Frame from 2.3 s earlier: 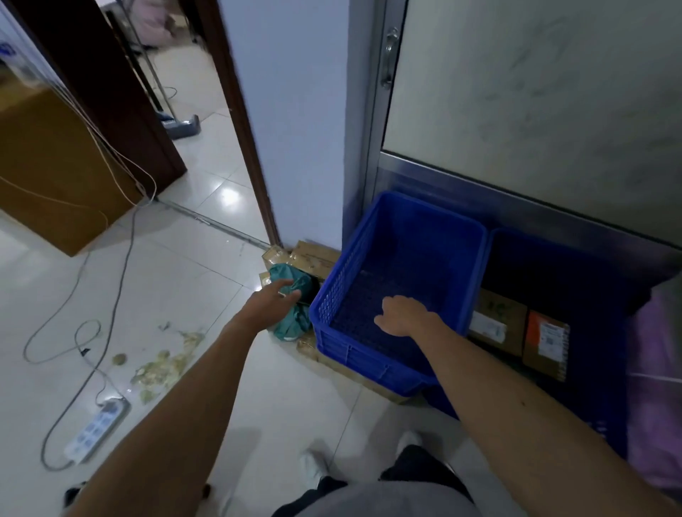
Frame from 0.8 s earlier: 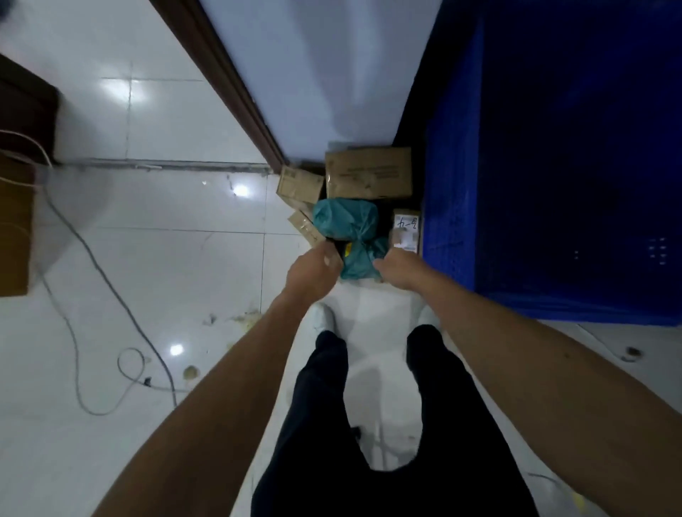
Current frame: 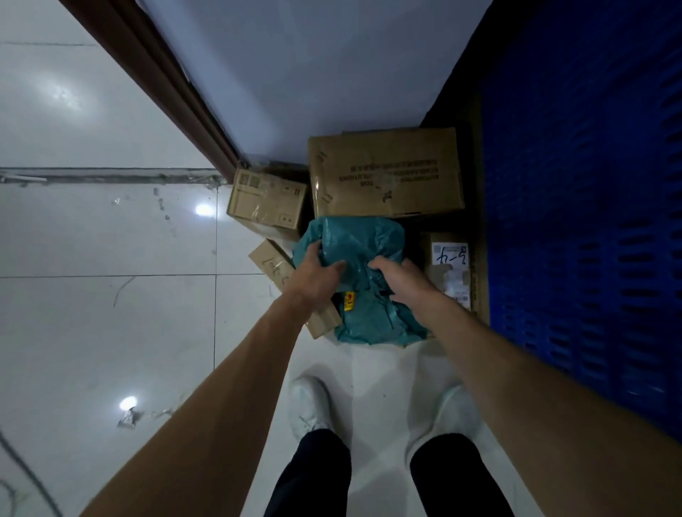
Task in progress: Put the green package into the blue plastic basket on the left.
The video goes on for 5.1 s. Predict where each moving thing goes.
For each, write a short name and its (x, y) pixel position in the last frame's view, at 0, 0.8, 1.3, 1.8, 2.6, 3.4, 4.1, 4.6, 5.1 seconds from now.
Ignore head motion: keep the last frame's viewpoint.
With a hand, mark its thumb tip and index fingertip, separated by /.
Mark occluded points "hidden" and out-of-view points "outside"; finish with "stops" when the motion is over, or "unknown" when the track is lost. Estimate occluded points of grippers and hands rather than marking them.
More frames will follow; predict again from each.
green package with white label marked -4: (354, 247) (458, 263) hidden hidden hidden hidden hidden outside (663, 330)
left hand: (348, 260)/(329, 244) (443, 396)/(364, 291) unknown
right hand: (367, 259)/(375, 262) (549, 274)/(520, 266) unknown

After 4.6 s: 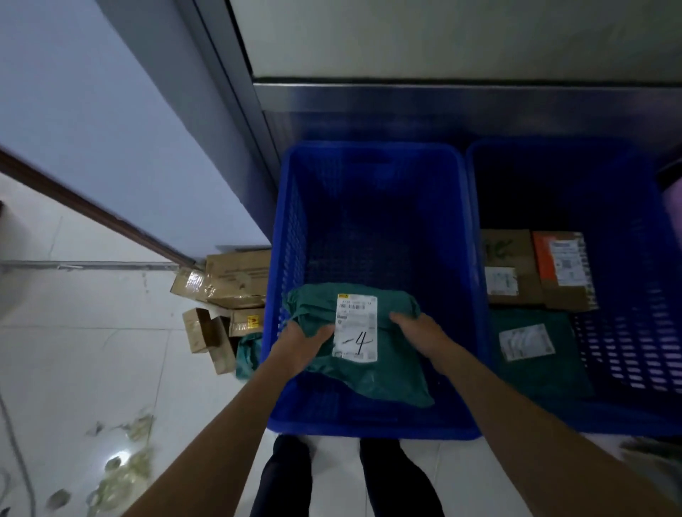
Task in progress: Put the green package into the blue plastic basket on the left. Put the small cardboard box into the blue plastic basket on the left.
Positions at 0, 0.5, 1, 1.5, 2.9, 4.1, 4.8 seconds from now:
green package with white label marked -4: (358, 338) (341, 362) (339, 366) (338, 365) (322, 384) stops
left hand: (335, 323)/(312, 325) (333, 377)/(310, 365) (307, 388)/(301, 386) (309, 380)/(306, 383) (244, 354)/(237, 360) (144, 399)/(156, 390) (232, 360)/(236, 358)
right hand: (389, 312)/(392, 320) (370, 381)/(383, 360) (363, 370)/(376, 375) (366, 365)/(371, 380) (313, 403)/(325, 422) (190, 446)/(208, 447) (260, 358)/(272, 368)

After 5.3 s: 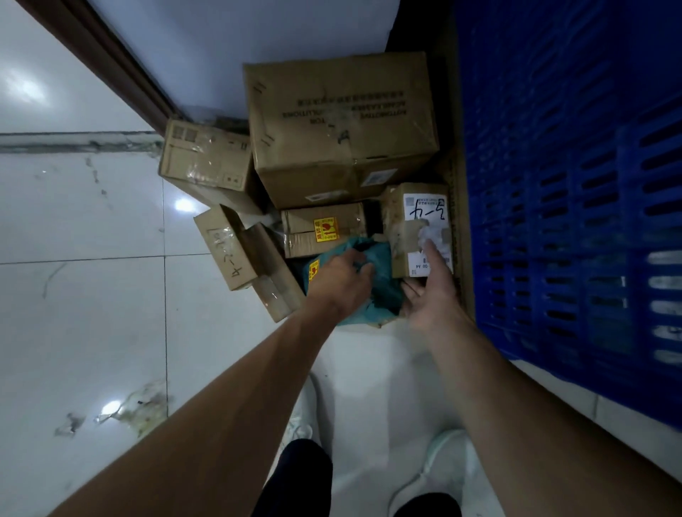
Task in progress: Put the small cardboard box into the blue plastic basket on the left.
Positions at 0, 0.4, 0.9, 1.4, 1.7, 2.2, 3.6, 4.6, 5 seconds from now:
small cardboard box marked 3-4: (419, 230) (435, 230) hidden hidden hidden hidden outside outside outside
left hand: (370, 262)/(366, 258) (415, 216)/(390, 237) unknown
right hand: (415, 241)/(404, 258) (444, 242)/(424, 259) unknown

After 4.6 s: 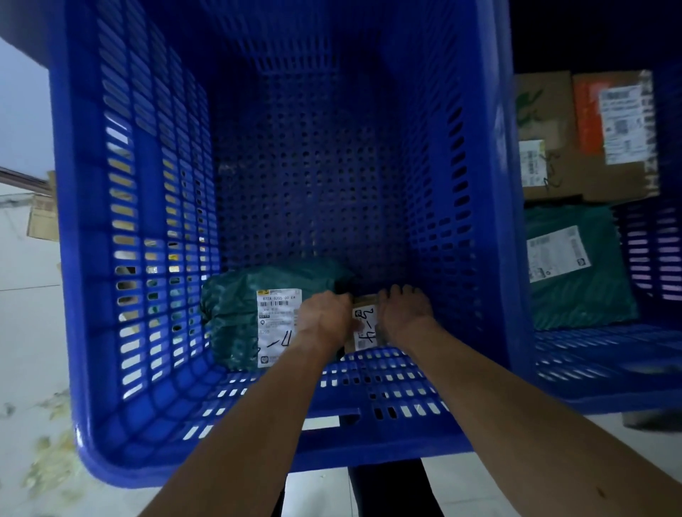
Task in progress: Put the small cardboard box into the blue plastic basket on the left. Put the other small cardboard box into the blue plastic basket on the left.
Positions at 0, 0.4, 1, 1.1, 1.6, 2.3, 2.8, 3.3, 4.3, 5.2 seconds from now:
small cardboard box with handwriting and yellow-red sticker: (87, 282) (87, 282) (87, 282) (87, 282) (87, 282) (87, 282) (87, 282) (87, 282) (87, 282) (81, 303)
left hand: (360, 318)/(343, 308) (342, 325)/(336, 309) (336, 316)/(332, 307) (336, 312)/(331, 306) (335, 304)/(334, 302) (328, 370)/(318, 317) (74, 454)/(90, 348) outside (41, 334)/(59, 334) (62, 318)/(83, 328)
right hand: (380, 324)/(387, 288) (389, 340)/(379, 289) (375, 349)/(369, 292) (374, 343)/(363, 291) (374, 329)/(372, 289) (374, 390)/(394, 337) (282, 462)/(333, 479) outside (60, 336)/(83, 330) (71, 318)/(92, 304)

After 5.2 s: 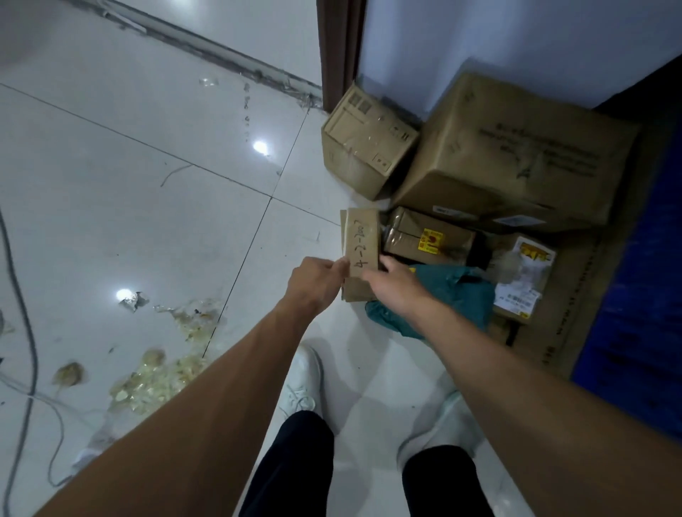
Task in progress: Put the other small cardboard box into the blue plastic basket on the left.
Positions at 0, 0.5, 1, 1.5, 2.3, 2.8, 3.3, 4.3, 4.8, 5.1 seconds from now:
small cardboard box with handwriting and yellow-red sticker: (362, 247) (582, 305) hidden hidden hidden hidden outside outside outside outside
left hand: (343, 256)/(345, 277) (539, 360)/(518, 384) unknown
right hand: (363, 265)/(368, 253) (639, 407)/(560, 326) unknown

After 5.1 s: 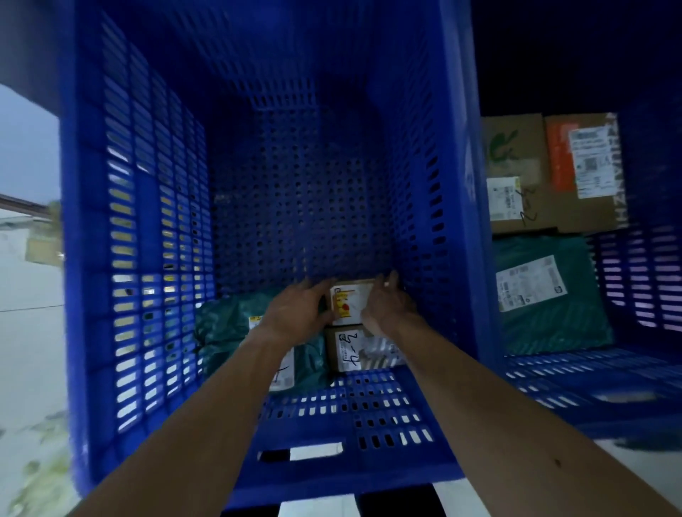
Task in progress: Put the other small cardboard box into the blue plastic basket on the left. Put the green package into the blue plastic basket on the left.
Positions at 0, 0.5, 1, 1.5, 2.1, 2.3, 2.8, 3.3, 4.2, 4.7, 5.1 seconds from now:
green package with yellow sticker: (161, 338) (161, 338) (161, 338) (161, 338) (161, 338) (161, 338) (161, 338) (149, 334) outside outside hidden
left hand: (339, 310)/(334, 276) (354, 328)/(338, 291) unknown
right hand: (370, 310)/(386, 270) (354, 360)/(367, 371) (327, 398)/(339, 410) outside outside (57, 446)/(72, 456) (153, 359)/(172, 351) (157, 355)/(156, 359) outside unknown

